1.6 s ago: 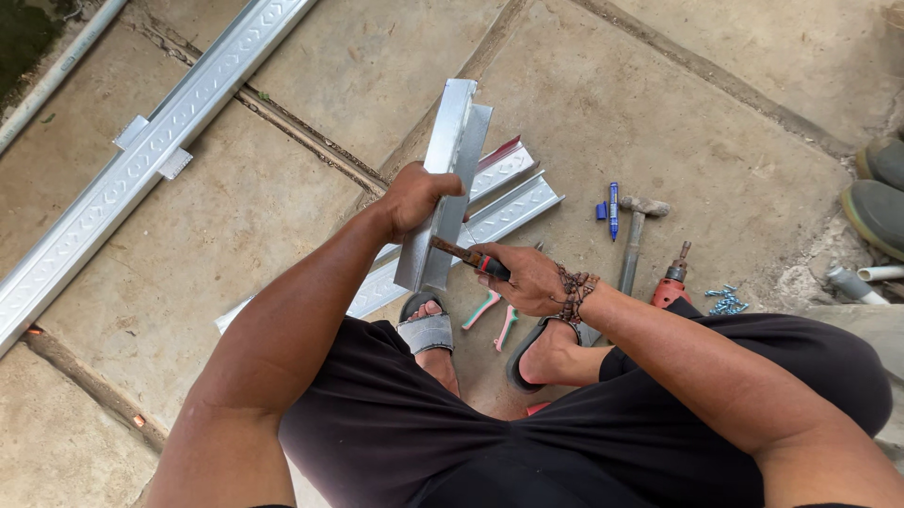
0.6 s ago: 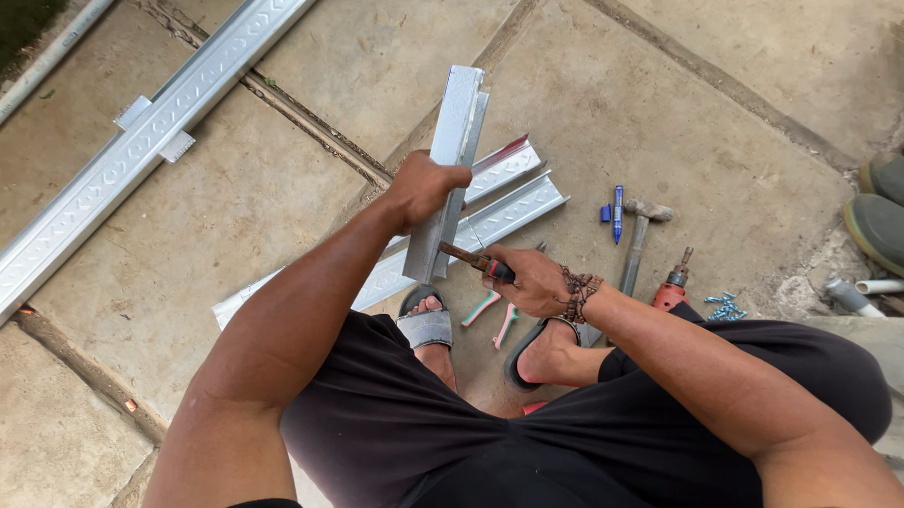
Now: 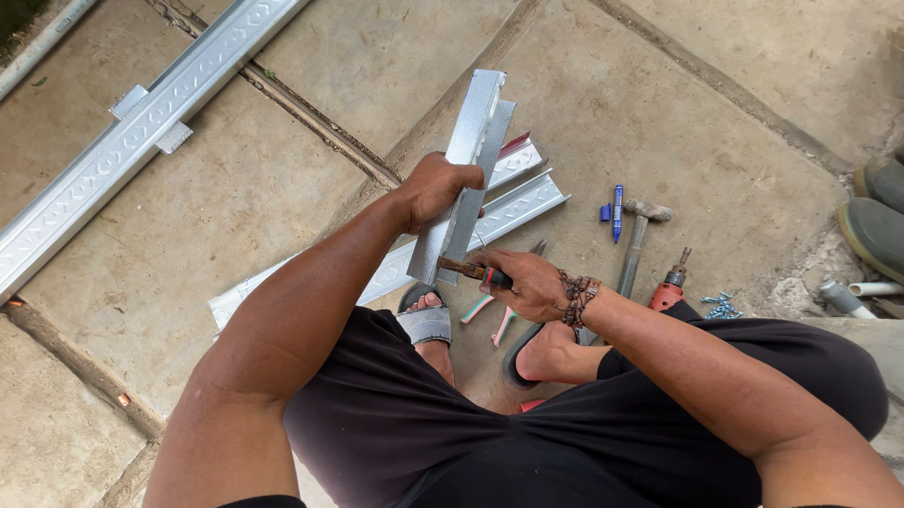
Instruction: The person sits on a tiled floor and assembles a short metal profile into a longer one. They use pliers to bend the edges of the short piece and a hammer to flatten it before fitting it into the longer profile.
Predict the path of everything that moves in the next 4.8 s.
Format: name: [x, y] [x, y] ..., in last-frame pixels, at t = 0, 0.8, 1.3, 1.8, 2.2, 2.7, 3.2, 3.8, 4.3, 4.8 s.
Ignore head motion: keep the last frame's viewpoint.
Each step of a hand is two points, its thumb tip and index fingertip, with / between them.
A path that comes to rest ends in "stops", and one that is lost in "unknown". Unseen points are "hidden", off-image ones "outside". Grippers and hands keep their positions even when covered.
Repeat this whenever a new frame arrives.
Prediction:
short silver metal channel: [463, 175] [440, 165] [445, 159] [449, 160] [436, 150] [457, 166] [463, 172] [457, 174] [461, 178] [465, 192]
pliers with red and black handles: [489, 275] [485, 272] [485, 279] [489, 283] [491, 272] [496, 259] [494, 266] [484, 270] [506, 244] [502, 253]
left hand: [480, 185]/[479, 192] [460, 175]/[442, 173] [463, 169]/[458, 173] [465, 172]/[434, 161] [465, 159]/[441, 152] [466, 124]/[466, 178] [501, 171]/[473, 182] [482, 189]/[437, 161] [470, 130]/[470, 182] [505, 182]/[476, 207]
right hand: [482, 289]/[472, 260] [484, 288]/[479, 261] [478, 297]/[461, 259] [482, 296]/[488, 279] [489, 288]/[484, 261] [488, 279]/[477, 240] [488, 283]/[483, 255] [479, 284]/[485, 263] [493, 265]/[487, 227] [492, 266]/[497, 253]

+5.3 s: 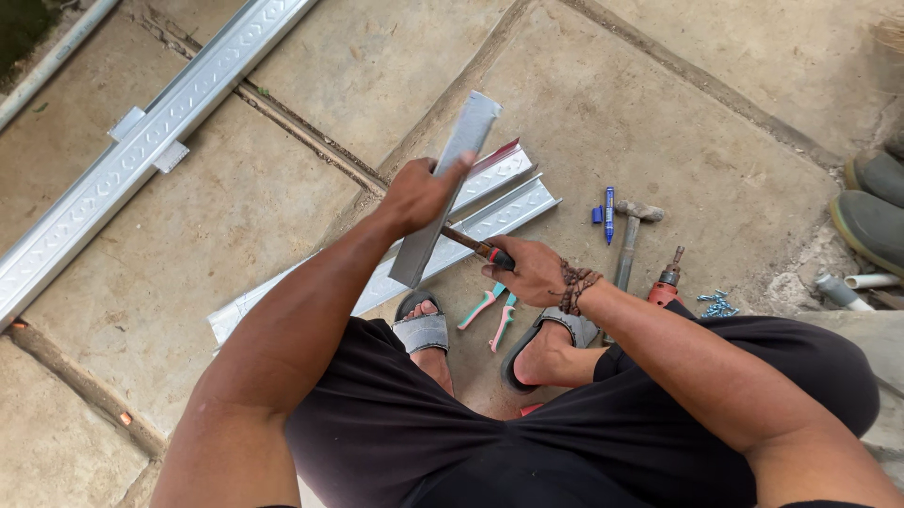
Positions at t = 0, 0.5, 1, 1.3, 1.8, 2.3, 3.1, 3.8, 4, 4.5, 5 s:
short silver metal channel: [446, 189] [453, 194] [450, 195] [446, 200] [448, 205] [444, 204] [441, 215] [433, 209] [424, 188] stops
pliers with red and black handles: [490, 253] [498, 246] [499, 254] [493, 252] [502, 238] [501, 239] [521, 215] [516, 224] [529, 205] [542, 162] [547, 171]
left hand: [468, 163]/[439, 189] [464, 152]/[464, 189] [490, 189]/[438, 202] [465, 160]/[449, 206] [462, 156]/[464, 204] [461, 164]/[451, 214] [477, 223]/[462, 222] [444, 228]/[430, 199] [440, 209]/[429, 168] [431, 189]/[466, 189] [452, 198]/[444, 173]
right hand: [487, 272]/[489, 253] [484, 265]/[482, 239] [485, 268]/[494, 255] [485, 271]/[487, 255] [490, 258]/[496, 248] [491, 257]/[498, 249] [506, 234]/[509, 222] [506, 243]/[512, 233] [519, 226]/[525, 221] [522, 178]/[526, 187] [533, 186]/[524, 185]

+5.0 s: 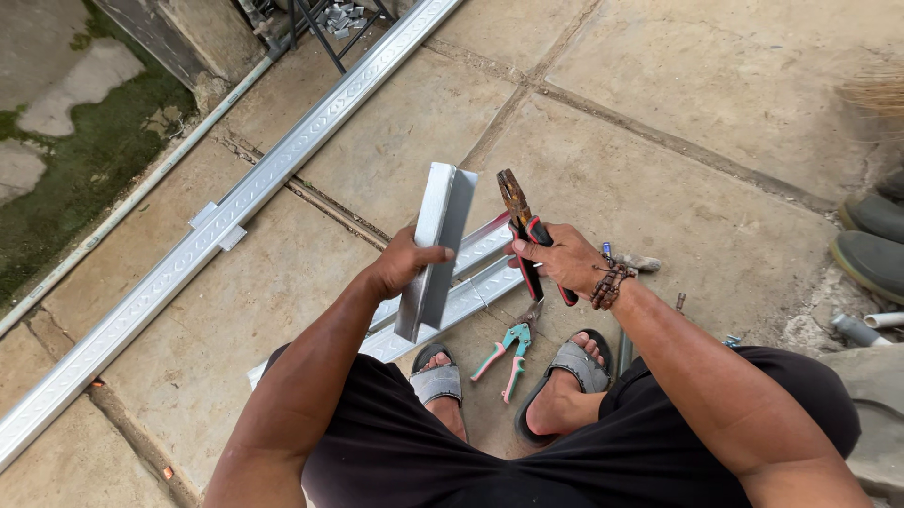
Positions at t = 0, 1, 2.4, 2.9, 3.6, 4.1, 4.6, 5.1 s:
short silver metal channel: [435, 251] [426, 274] [434, 274] [434, 275] [438, 276] stops
pliers with red and black handles: [530, 230] [511, 265] [514, 265] [517, 267] [508, 270] [510, 269] [512, 275] [510, 280]
left hand: [451, 256]/[448, 238] [441, 292]/[426, 275] [441, 295]/[431, 277] [440, 297]/[432, 280] [447, 294]/[438, 287] [448, 299]/[434, 281] [450, 302]/[436, 282] [445, 302]/[431, 287]
right hand: [518, 243]/[512, 243] [498, 279]/[511, 285] [508, 286]/[509, 284] [508, 283]/[513, 283] [498, 286]/[506, 285] [498, 283]/[508, 286] [499, 295]/[506, 288] [505, 298]/[509, 297]

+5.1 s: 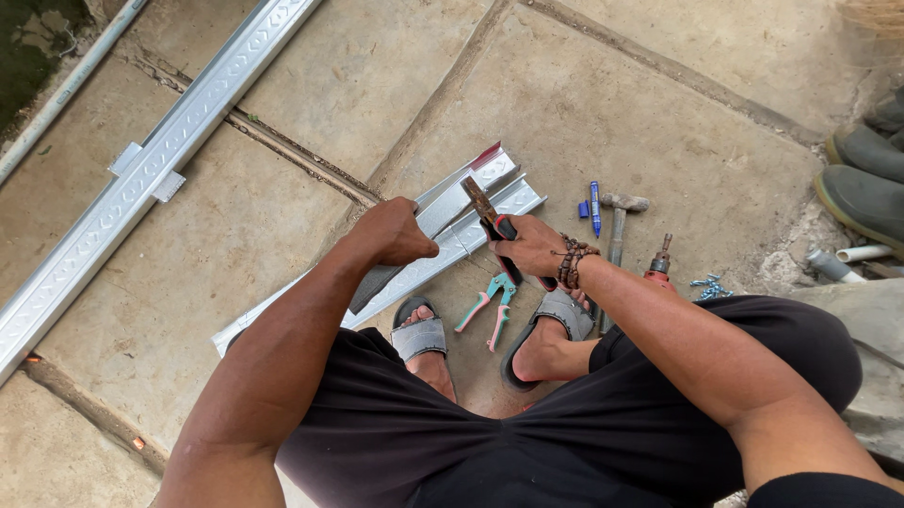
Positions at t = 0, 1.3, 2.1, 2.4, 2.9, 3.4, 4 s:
short silver metal channel: [421, 230] [422, 228] [422, 227] [422, 231] [421, 230] [423, 230] [438, 209]
pliers with red and black handles: [497, 226] [492, 227] [488, 231] [485, 234] [484, 233] [488, 231] [508, 211]
left hand: [428, 254]/[410, 237] [432, 254]/[414, 235] [431, 249]/[413, 231] [433, 251]/[416, 239] [431, 252]/[415, 237] [432, 253]/[413, 236] [428, 262]/[412, 211]

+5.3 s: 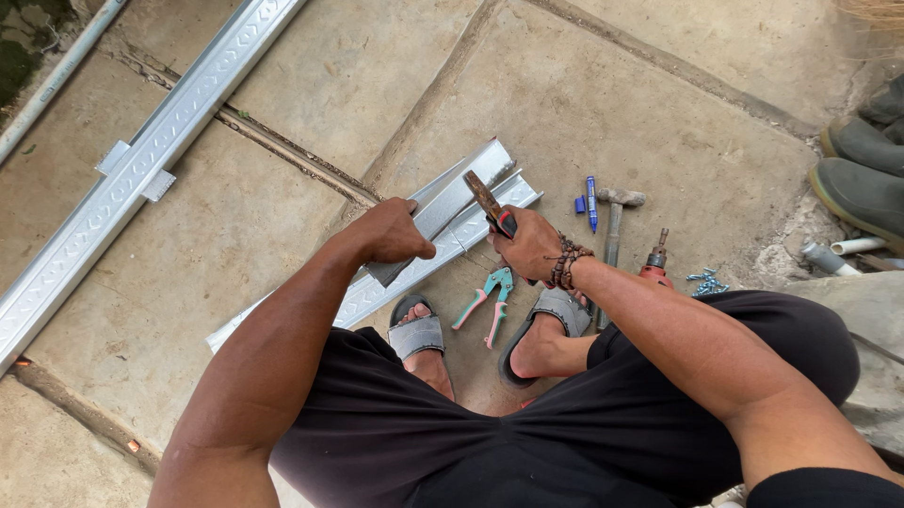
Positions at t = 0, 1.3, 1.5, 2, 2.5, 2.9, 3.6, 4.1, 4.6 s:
pliers with red and black handles: [499, 216] [496, 216] [494, 215] [486, 222] [489, 226] [492, 216] [490, 219] [494, 221] [480, 223]
left hand: [420, 255]/[411, 229] [415, 253]/[406, 211] [413, 253]/[406, 213] [418, 252]/[410, 211] [421, 255]/[411, 228] [416, 251]/[405, 205] [416, 253]/[406, 210] stops
right hand: [489, 238]/[497, 235] [497, 237]/[494, 229] [497, 238]/[490, 229] [484, 245]/[483, 240] [485, 245]/[489, 239] [494, 240]/[485, 234] [487, 241]/[486, 237] [487, 238]/[495, 234] [478, 247]/[475, 240]

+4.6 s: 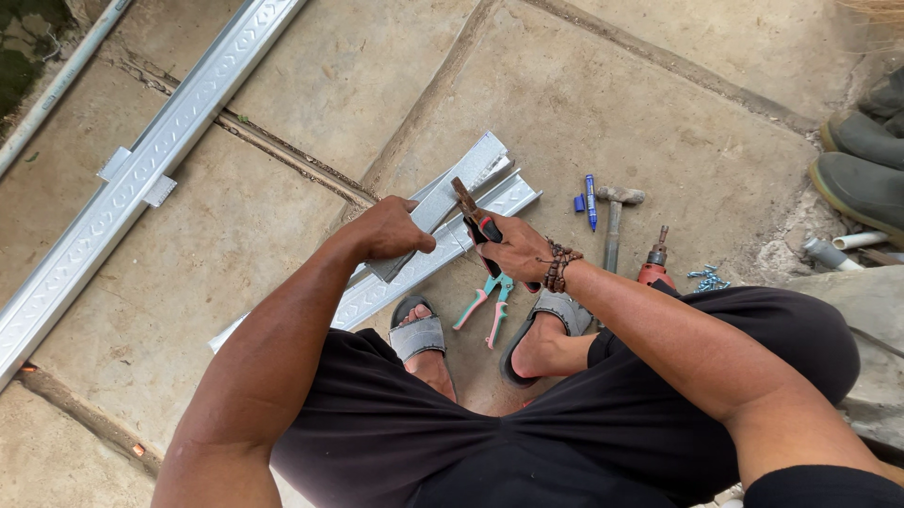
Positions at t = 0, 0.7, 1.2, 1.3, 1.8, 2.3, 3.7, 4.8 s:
short silver metal channel: [438, 203] [443, 198] [414, 176] [408, 174] [391, 121] [384, 168] [425, 202] [423, 201]
pliers with red and black handles: [479, 223] [489, 218] [479, 193] [476, 188] [478, 197] [435, 197] [467, 229] [457, 230]
left hand: [419, 252]/[409, 214] [434, 246]/[415, 206] [401, 230]/[409, 192] [391, 231]/[400, 189] [377, 191]/[374, 157] [366, 226]/[373, 187] [397, 251]/[400, 198] [396, 251]/[398, 202]
right hand: [477, 247]/[474, 240] [488, 240]/[488, 236] [486, 226]/[478, 191] [481, 223]/[477, 202] [486, 224]/[479, 212] [439, 221]/[432, 203] [461, 256]/[467, 257] [459, 260]/[457, 258]

